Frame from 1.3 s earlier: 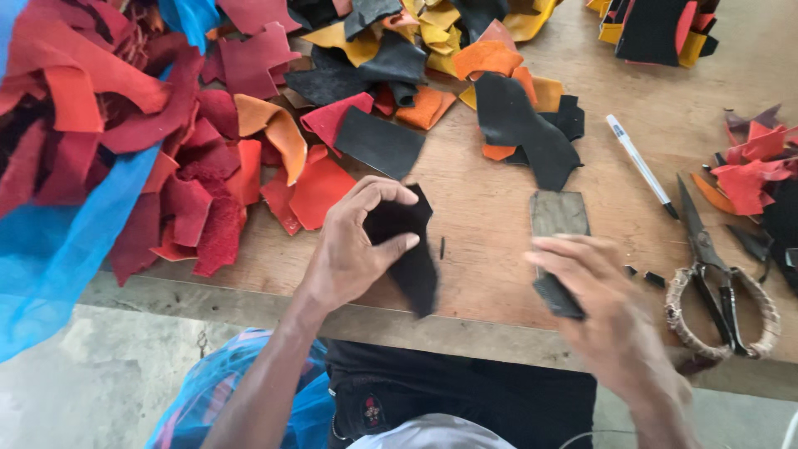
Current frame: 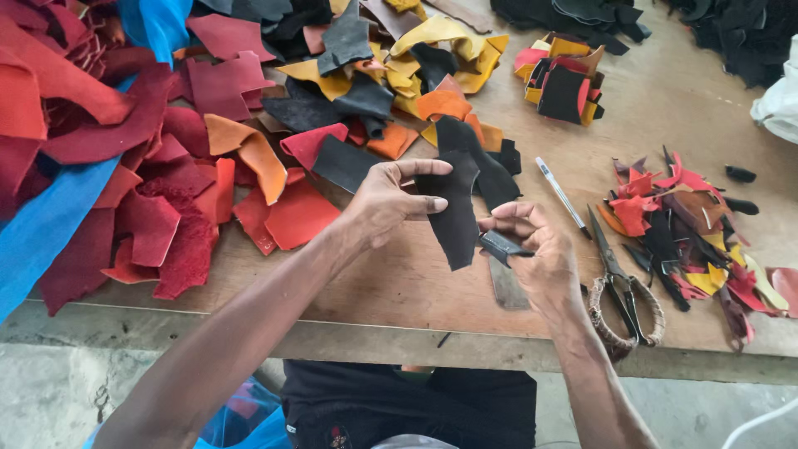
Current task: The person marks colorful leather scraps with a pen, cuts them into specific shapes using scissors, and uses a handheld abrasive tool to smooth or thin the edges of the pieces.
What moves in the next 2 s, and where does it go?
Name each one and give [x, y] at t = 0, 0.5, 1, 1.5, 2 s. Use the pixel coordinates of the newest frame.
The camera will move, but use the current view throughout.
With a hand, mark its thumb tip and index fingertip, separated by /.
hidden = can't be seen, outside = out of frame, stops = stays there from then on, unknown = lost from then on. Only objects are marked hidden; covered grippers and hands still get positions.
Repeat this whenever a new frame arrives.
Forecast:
large irregular black leather scrap: [453, 208] [488, 182] [494, 174] [501, 156] [516, 158]
small dark rectangular piece: [503, 246] [636, 309] [626, 307] [646, 315] [649, 314]
scissors with wrapped handles: [616, 278] [616, 278] [625, 283] [637, 293] [637, 292]
left hand: [440, 204]/[447, 172] [488, 182]/[488, 151] [490, 177]/[489, 144] [493, 165]/[493, 125] [503, 174]/[507, 126]
right hand: [492, 247]/[496, 214] [643, 314]/[651, 290] [625, 316]/[647, 301] [636, 320]/[660, 312] [638, 317]/[656, 311]

